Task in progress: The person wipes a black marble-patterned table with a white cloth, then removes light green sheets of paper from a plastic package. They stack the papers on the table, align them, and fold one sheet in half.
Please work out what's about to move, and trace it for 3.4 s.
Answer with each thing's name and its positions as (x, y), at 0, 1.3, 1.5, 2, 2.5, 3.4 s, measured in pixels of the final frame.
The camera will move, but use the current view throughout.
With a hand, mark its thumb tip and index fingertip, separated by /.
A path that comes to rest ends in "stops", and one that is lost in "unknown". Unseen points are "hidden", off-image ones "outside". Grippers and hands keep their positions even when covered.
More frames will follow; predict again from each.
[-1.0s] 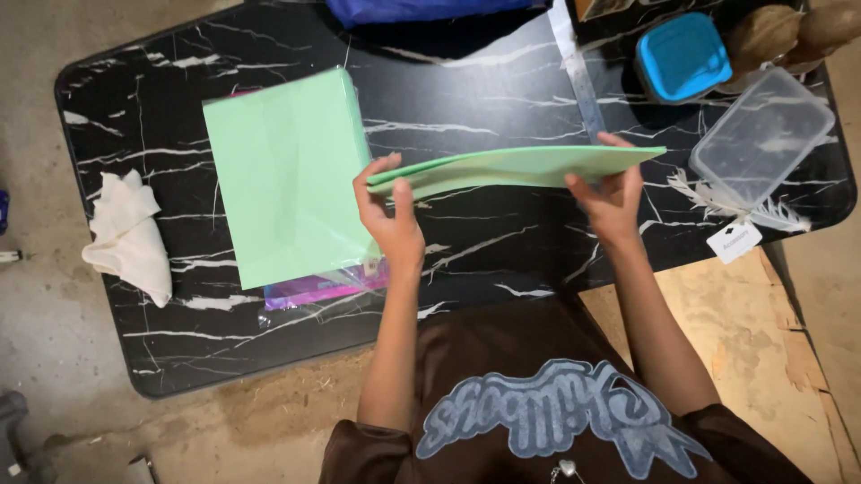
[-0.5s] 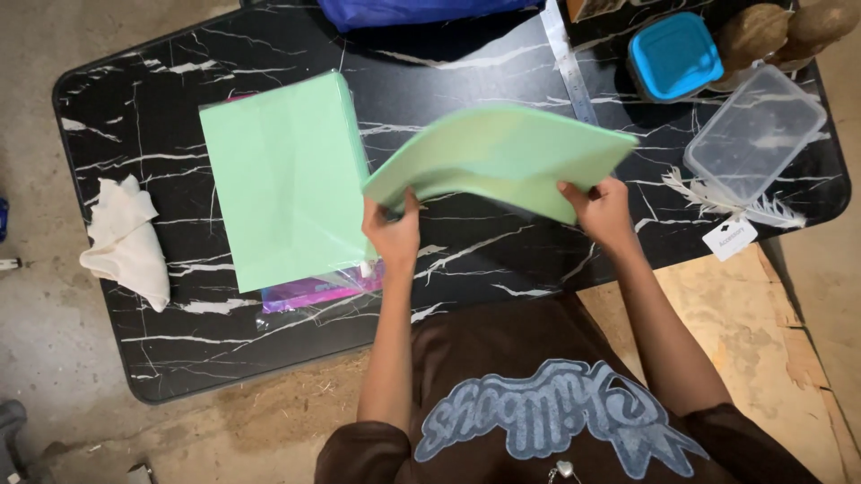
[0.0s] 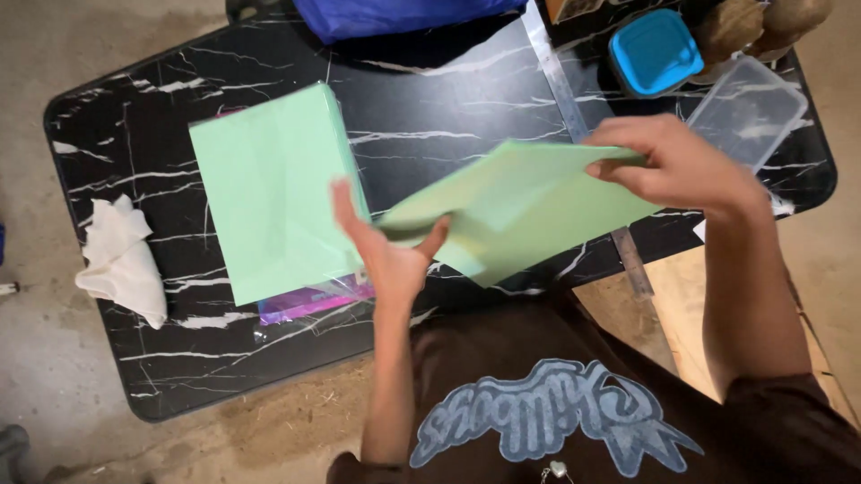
stack of loose light green paper sheets: (525, 208) (503, 214) (498, 216) (499, 210) stops
left hand: (445, 220)/(358, 187) (445, 200)/(441, 177) (433, 182)/(419, 175) (438, 181)/(436, 168) (447, 169)/(438, 171) (452, 168)/(435, 162)
right hand: (597, 173)/(589, 166) (475, 174)/(460, 156) (476, 187)/(466, 178) (468, 173)/(451, 142) (486, 177)/(473, 168) (493, 171)/(480, 161)

